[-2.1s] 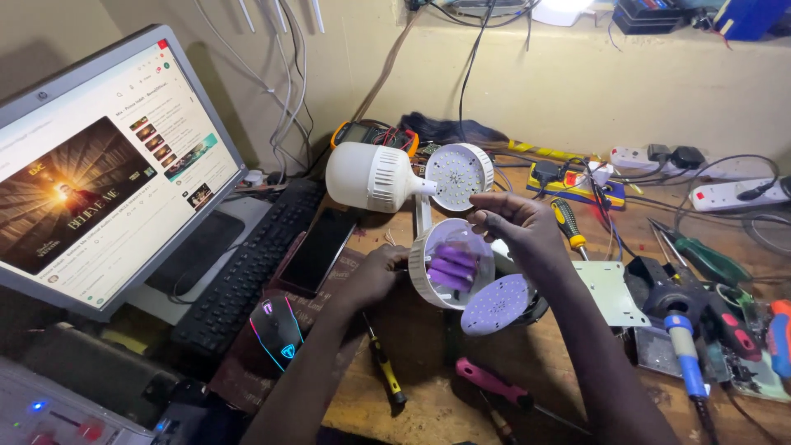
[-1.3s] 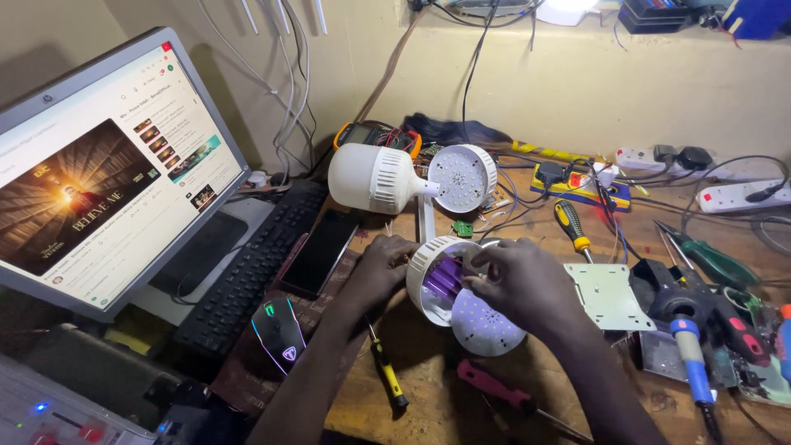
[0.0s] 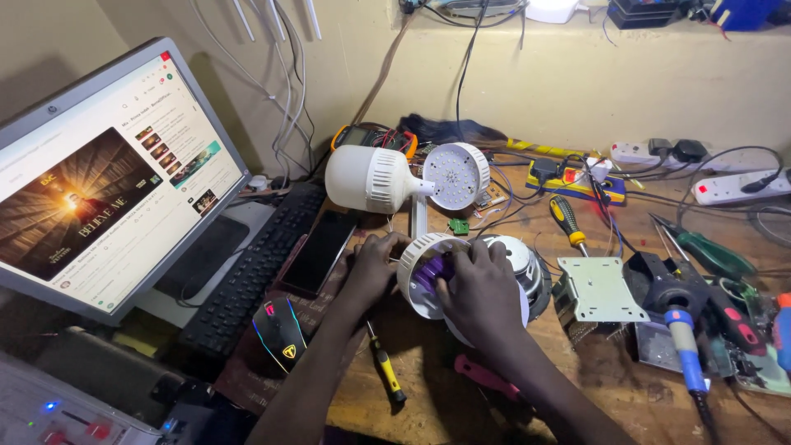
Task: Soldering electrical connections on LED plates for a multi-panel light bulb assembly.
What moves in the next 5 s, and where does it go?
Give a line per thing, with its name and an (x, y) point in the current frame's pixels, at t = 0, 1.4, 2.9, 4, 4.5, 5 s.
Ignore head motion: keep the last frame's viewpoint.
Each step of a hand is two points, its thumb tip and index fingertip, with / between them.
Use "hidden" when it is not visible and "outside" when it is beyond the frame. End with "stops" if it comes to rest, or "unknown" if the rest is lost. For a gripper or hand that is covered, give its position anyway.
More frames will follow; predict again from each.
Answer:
open white ribbed bulb housing: (428, 274) (425, 278) (437, 257) (443, 248) (444, 250) (457, 230)
purple battery pack: (434, 272) (436, 292) (433, 269) (463, 235) (467, 242) (499, 246)
round white LED plate: (476, 321) (476, 321) (476, 321) (476, 321) (476, 321) (477, 290)
left hand: (411, 265)/(412, 247) (414, 255)/(418, 241) (401, 254)/(420, 242) (407, 251)/(416, 245) (404, 243)/(413, 238) (409, 210)/(418, 205)
right hand: (440, 280)/(452, 260) (442, 303)/(455, 292) (457, 264)/(462, 257) (496, 229)/(491, 232) (500, 230)/(489, 220) (517, 246)/(507, 235)

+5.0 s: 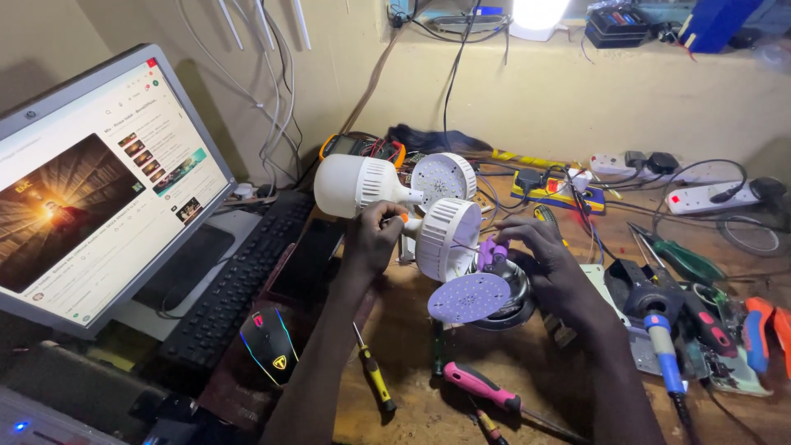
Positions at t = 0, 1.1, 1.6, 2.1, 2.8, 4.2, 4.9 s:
open white ribbed bulb housing: (446, 239) (460, 236) (474, 247) (474, 250) (456, 236) (439, 237) (446, 235)
left hand: (399, 219)/(407, 214) (422, 198)/(392, 177) (442, 207)/(414, 199) (440, 207)/(431, 196) (421, 195)/(423, 193) (397, 209)/(406, 210) (411, 202)/(424, 206)
right hand: (504, 255)/(495, 243) (483, 226)/(473, 198) (477, 235)/(484, 208) (477, 235)/(483, 209) (473, 228)/(476, 204) (455, 217)/(456, 207) (489, 238)/(487, 222)

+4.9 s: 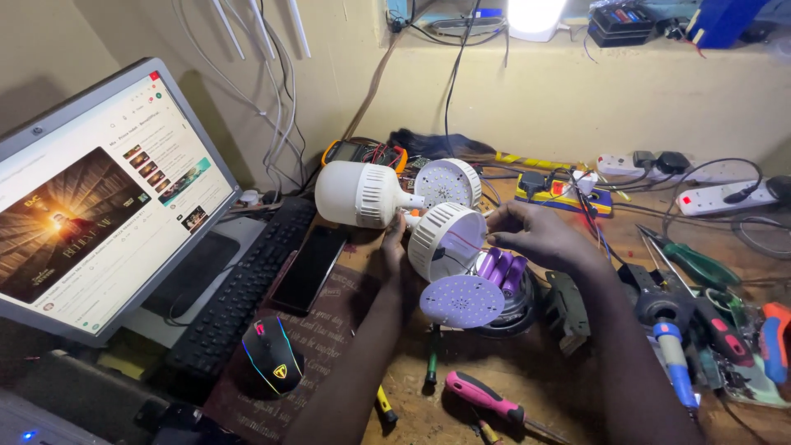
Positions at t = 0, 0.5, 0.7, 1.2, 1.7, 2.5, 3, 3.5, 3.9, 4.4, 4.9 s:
open white ribbed bulb housing: (445, 241) (447, 239) (448, 239) (446, 236) (441, 235) (431, 246) (433, 254) (455, 274) stops
round white LED plate: (462, 300) (461, 301) (461, 300) (452, 293) (466, 269) (471, 275) (473, 302) (481, 306) (482, 310) (494, 309) (494, 286)
left hand: (408, 209)/(421, 213) (401, 202)/(407, 204) (406, 201)/(412, 203) (405, 202)/(411, 205) (405, 200)/(410, 204) (405, 215)/(400, 221) (394, 217)/(385, 215) (451, 347)/(462, 335) (440, 341)/(452, 337) (466, 328)/(473, 329) (474, 332)/(474, 330)
right hand: (488, 244)/(487, 228) (479, 254)/(481, 247) (489, 257)/(489, 246) (480, 275)/(474, 271) (500, 252)/(495, 251) (500, 250)/(490, 245) (494, 278)/(489, 279) (488, 286)/(482, 280) (486, 287)/(480, 282) (493, 276)/(488, 266) (500, 244)/(496, 236)

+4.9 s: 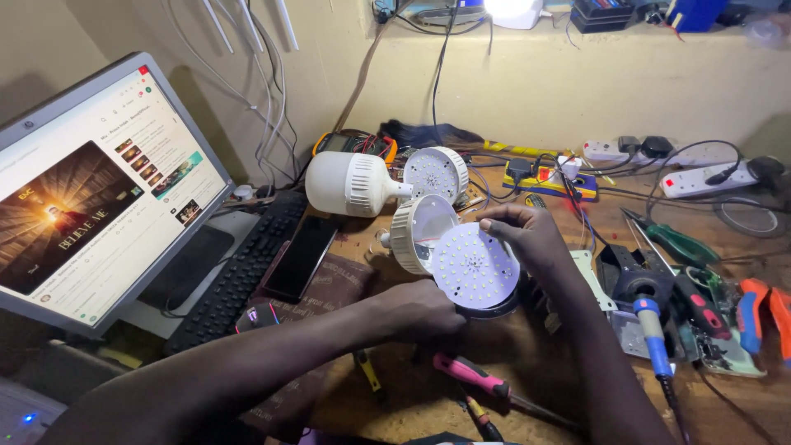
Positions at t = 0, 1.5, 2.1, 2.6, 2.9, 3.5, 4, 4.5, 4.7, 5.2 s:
round white LED plate: (475, 266) (473, 272) (472, 246) stops
blue-handled soldering iron: (653, 336) (653, 336) (653, 336) (653, 336) (653, 336) (653, 336) (653, 336) (750, 327) (772, 323) (578, 279)
thin solder wire: hidden (481, 231) (464, 196) (490, 211) (495, 210) hidden hidden hidden hidden (452, 228)
left hand: (459, 313)/(459, 312) (468, 229)/(473, 227) (455, 201)/(463, 198) (470, 205)/(482, 203) (484, 206)/(492, 199) (477, 202)/(471, 202) (462, 208)/(456, 206) (455, 216)/(453, 211) (452, 223)/(451, 217) (447, 234)/(444, 225)
right hand: (482, 227)/(478, 218) (493, 228)/(500, 222) (503, 227)/(498, 212) (522, 224)/(519, 208) (498, 211)/(496, 209) (592, 297)/(590, 292) (629, 325)/(668, 317) (732, 313)/(699, 336) (783, 315)/(759, 336) (549, 268)/(562, 259)

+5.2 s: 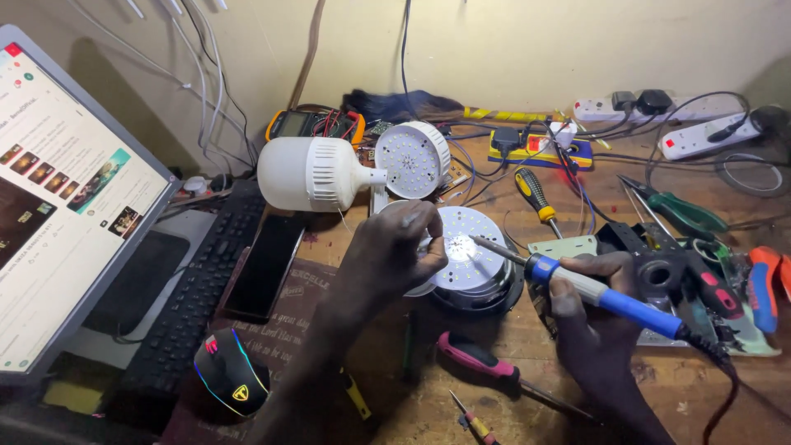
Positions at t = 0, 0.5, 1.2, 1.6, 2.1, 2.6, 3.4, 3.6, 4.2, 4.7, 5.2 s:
blue-handled soldering iron: (596, 293) (568, 293) (565, 296) (566, 297) (552, 308) (547, 307) stops
right hand: (560, 281)/(574, 267) (542, 283)/(556, 268) (540, 288)/(552, 270) (553, 290)/(559, 269) (529, 292)/(545, 280) stops

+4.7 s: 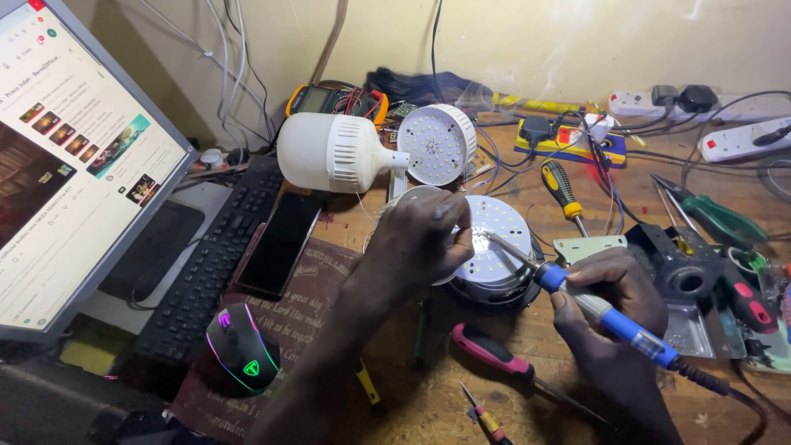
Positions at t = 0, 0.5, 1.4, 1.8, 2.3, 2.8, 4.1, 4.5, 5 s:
blue-handled soldering iron: (602, 311) (606, 312) (601, 313) (600, 312) (601, 311) (599, 312) (582, 310) stops
right hand: (559, 295)/(576, 285) (560, 291)/(579, 284) (558, 293)/(574, 286) (557, 294)/(572, 285) (559, 294)/(575, 284) (553, 294)/(572, 283) (539, 293)/(553, 285) (539, 293)/(553, 282) (543, 292)/(560, 282)

